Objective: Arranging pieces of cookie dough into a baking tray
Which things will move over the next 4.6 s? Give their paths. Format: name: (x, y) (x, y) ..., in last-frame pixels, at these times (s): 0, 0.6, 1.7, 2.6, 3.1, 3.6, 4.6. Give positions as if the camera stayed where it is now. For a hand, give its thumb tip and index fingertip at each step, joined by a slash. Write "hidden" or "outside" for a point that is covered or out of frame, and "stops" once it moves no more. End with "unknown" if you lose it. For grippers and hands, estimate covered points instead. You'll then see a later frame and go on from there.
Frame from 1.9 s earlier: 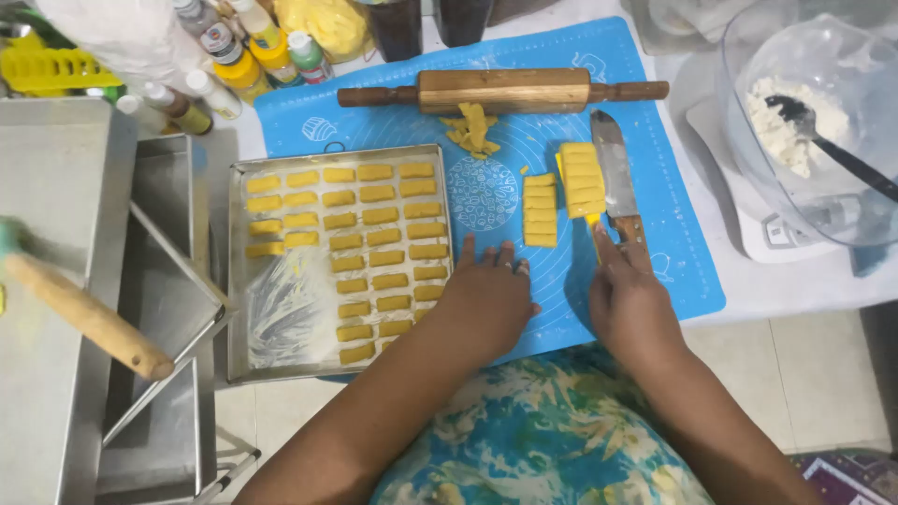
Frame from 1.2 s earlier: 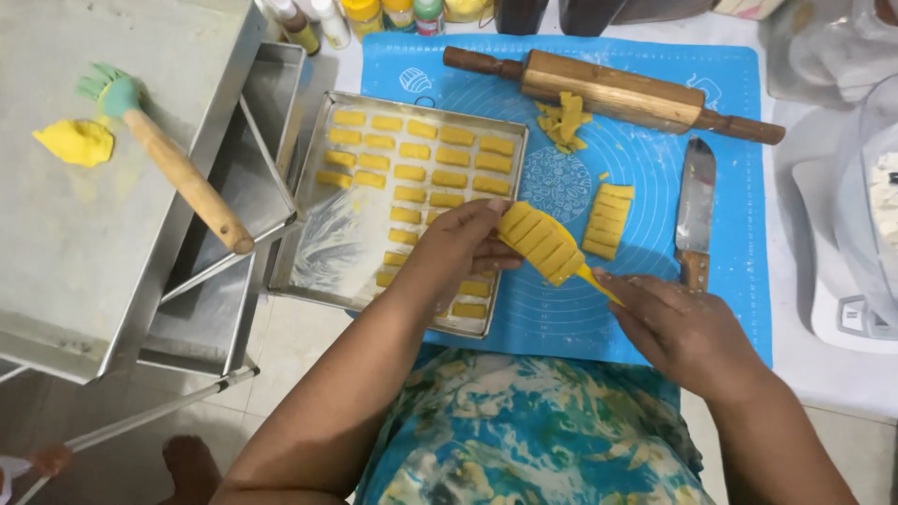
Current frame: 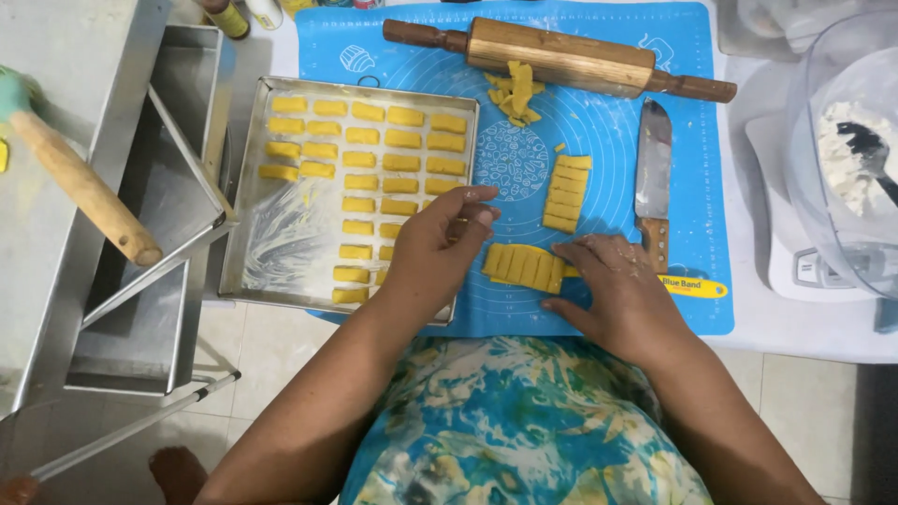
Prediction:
small yellow dough piece: (556, 274) (569, 271) (535, 233) (459, 215) (315, 192) (319, 193) (330, 198)
left hand: (486, 216)/(497, 193) (511, 239)/(522, 217) (535, 233)/(529, 202) (462, 212)/(449, 179) (319, 194)/(310, 179) (319, 192)/(309, 183) (320, 205)/(335, 190)
right hand: (551, 302)/(553, 249) (568, 293)/(569, 247) (532, 243)/(541, 219) (527, 252)/(550, 199) (602, 239)/(604, 215) (609, 243)/(609, 220) (615, 242)/(617, 221)

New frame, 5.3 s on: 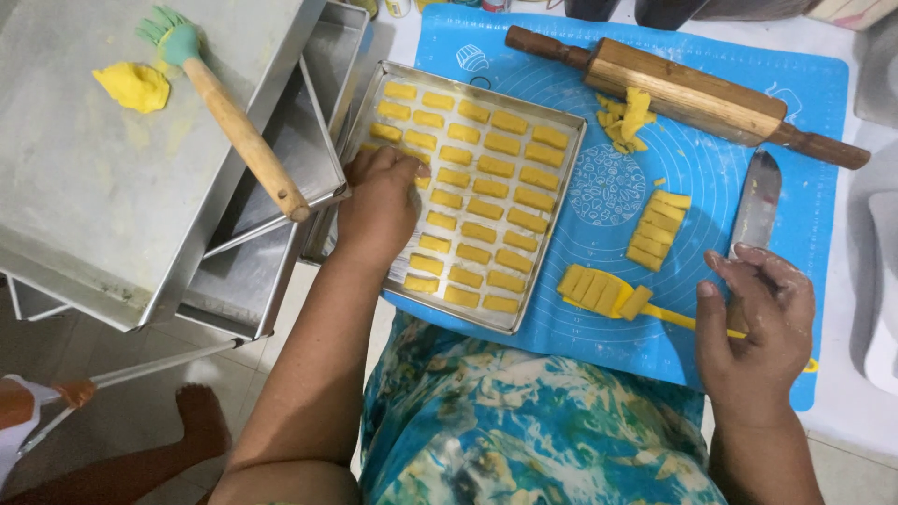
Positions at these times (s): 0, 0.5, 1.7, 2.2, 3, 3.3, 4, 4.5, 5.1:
small yellow dough piece: (634, 302) (634, 302) (649, 269) (634, 261) (468, 178) (410, 188) (410, 197) stops
left hand: (404, 193)/(425, 174) (456, 181)/(486, 173) (663, 278)/(652, 227) (647, 266)/(637, 222) (378, 211)/(391, 187) (371, 220)/(370, 212) (378, 212)/(380, 193) (392, 227)/(401, 170) (483, 230)/(504, 200)
right hand: (714, 282)/(718, 262) (623, 324)/(647, 272) (635, 276)/(650, 247) (621, 276)/(640, 245) (478, 192)/(479, 170) (421, 195)/(422, 187) (443, 156)/(438, 153) (656, 187)/(649, 180) (656, 302)/(661, 269)

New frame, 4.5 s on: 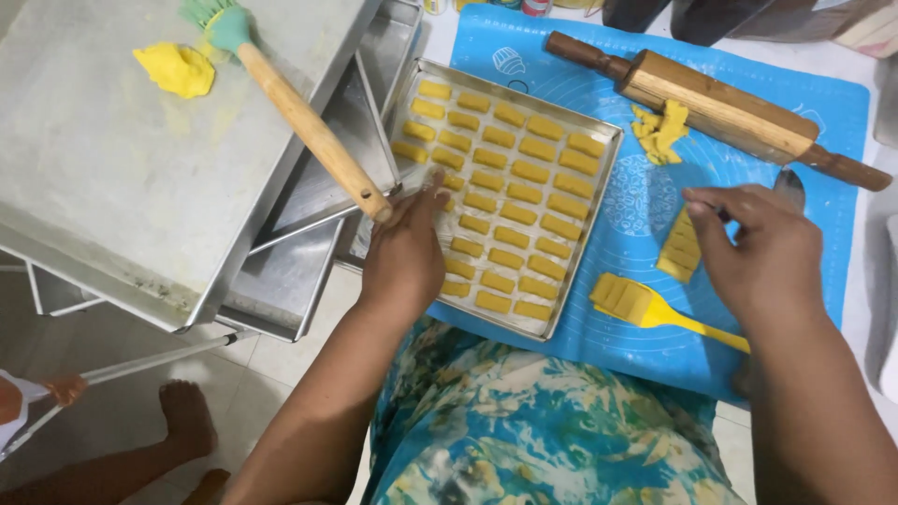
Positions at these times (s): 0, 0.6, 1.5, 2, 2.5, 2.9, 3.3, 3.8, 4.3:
small yellow dough piece: (638, 304) (638, 304) (667, 308) (680, 282) (675, 280) (654, 270) (625, 261) (511, 220) hidden
left hand: (423, 231)/(438, 174) (527, 239)/(549, 210) (652, 292)/(670, 257) (686, 281)/(671, 238) (681, 287)/(666, 225) (658, 275)/(644, 218) (637, 264)/(619, 211) (496, 223)/(483, 188) (410, 229)/(387, 206)
right hand: (694, 203)/(686, 195) (685, 315)/(692, 283) (661, 322)/(668, 286) (667, 309)/(709, 247) (646, 295)/(676, 249) (644, 280)/(668, 239) (615, 279)/(648, 228) (524, 235)/(520, 212) (421, 181)/(420, 174)

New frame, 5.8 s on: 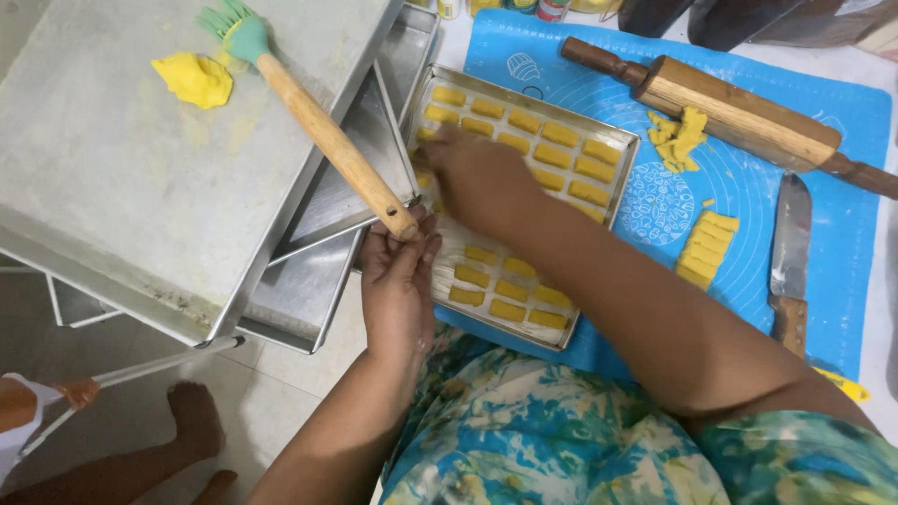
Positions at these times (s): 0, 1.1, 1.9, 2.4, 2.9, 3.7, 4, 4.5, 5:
small yellow dough piece: hidden (656, 306) (670, 308) (674, 290) (649, 300) (603, 279) (533, 265) (492, 241) (454, 220)
left hand: (425, 235)/(403, 210) (644, 270)/(653, 236) (652, 284)/(658, 251) (629, 283)/(624, 246) (655, 304)/(647, 254) (606, 280)/(592, 232) (541, 264)/(525, 219) (418, 263)/(391, 224) (412, 264)/(386, 236)
right hand: (439, 176)/(428, 169) (643, 324)/(654, 286) (661, 318)/(666, 284) (674, 305)/(682, 251) (638, 310)/(661, 247) (605, 297)/(607, 250) (543, 277)/(530, 245) (423, 208)/(416, 168) (409, 214)/(420, 215)

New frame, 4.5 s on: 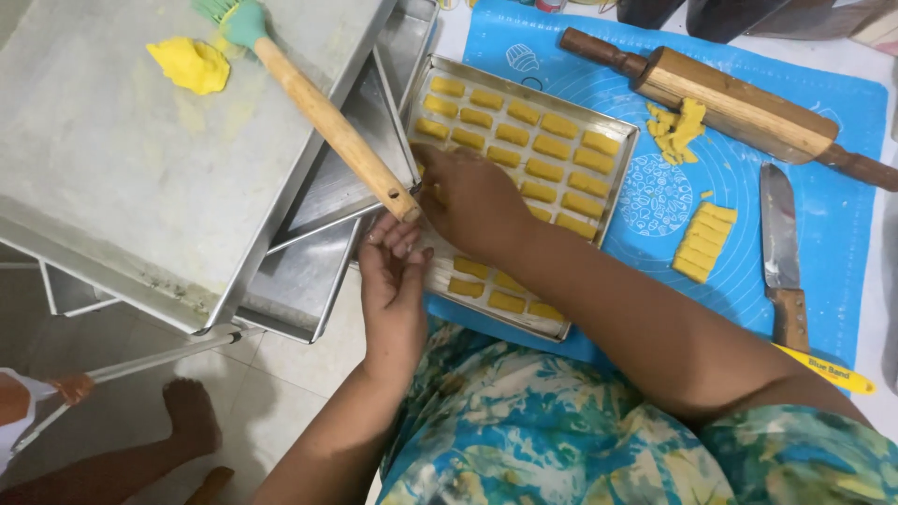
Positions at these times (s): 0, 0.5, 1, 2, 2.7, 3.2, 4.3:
small yellow dough piece: (490, 230) (452, 209) (417, 190) stops
small yellow dough piece: (641, 290) (641, 290) (641, 290) (641, 290) (668, 279) (670, 267) (699, 275)
small yellow dough piece: (654, 295) (654, 295) (654, 295) (654, 295) (678, 279) (696, 274) hidden
left hand: (417, 252)/(389, 213) (411, 253)/(384, 226) (421, 257)/(397, 230) (634, 275)/(636, 242) (662, 277)/(645, 241) (675, 272)/(664, 237) (686, 267)/(674, 230)
right hand: (422, 198)/(415, 158) (407, 204)/(418, 205) (472, 173)/(469, 168) (631, 306)/(632, 267) (669, 302)/(705, 235) (694, 296)/(710, 242) (671, 283)/(694, 250)

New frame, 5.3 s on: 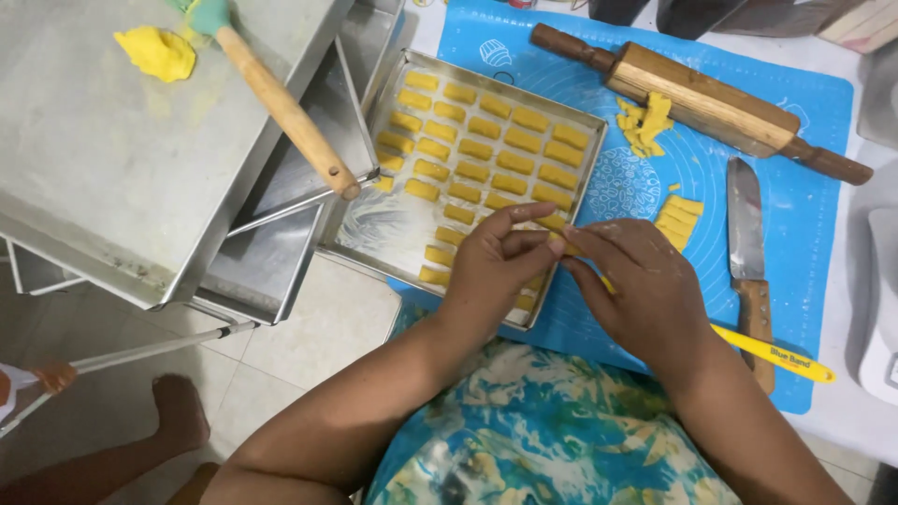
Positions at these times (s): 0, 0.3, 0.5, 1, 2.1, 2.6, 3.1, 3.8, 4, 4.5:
square metal baking tray with cookies: (463, 188) (463, 188) (463, 188) (463, 188) (463, 188) (463, 188) (463, 188) (478, 194) (477, 195) (503, 206)
small yellow dough piece: (568, 247) (490, 199) (422, 205) (395, 207) (398, 205) (405, 212) (418, 222) stops
small yellow dough piece: hidden hidden hidden hidden hidden hidden hidden (578, 211) (584, 198) (624, 198)
left hand: (563, 244)/(552, 204) (431, 208)/(427, 184) (371, 211)/(376, 200) (381, 211)/(379, 198) (392, 217)/(396, 200) (445, 217)/(460, 192) (498, 251)/(528, 221) (370, 232)/(348, 208) (365, 238)/(349, 204) (379, 273)/(377, 244)
right hand: (565, 256)/(566, 234) (498, 211)/(496, 191) (438, 214)/(432, 199) (419, 222)/(425, 211) (431, 218)/(436, 207) (649, 277)/(639, 266) (634, 299)/(636, 282) (576, 224)/(583, 208) (585, 211)/(593, 197) (633, 209)/(630, 204)

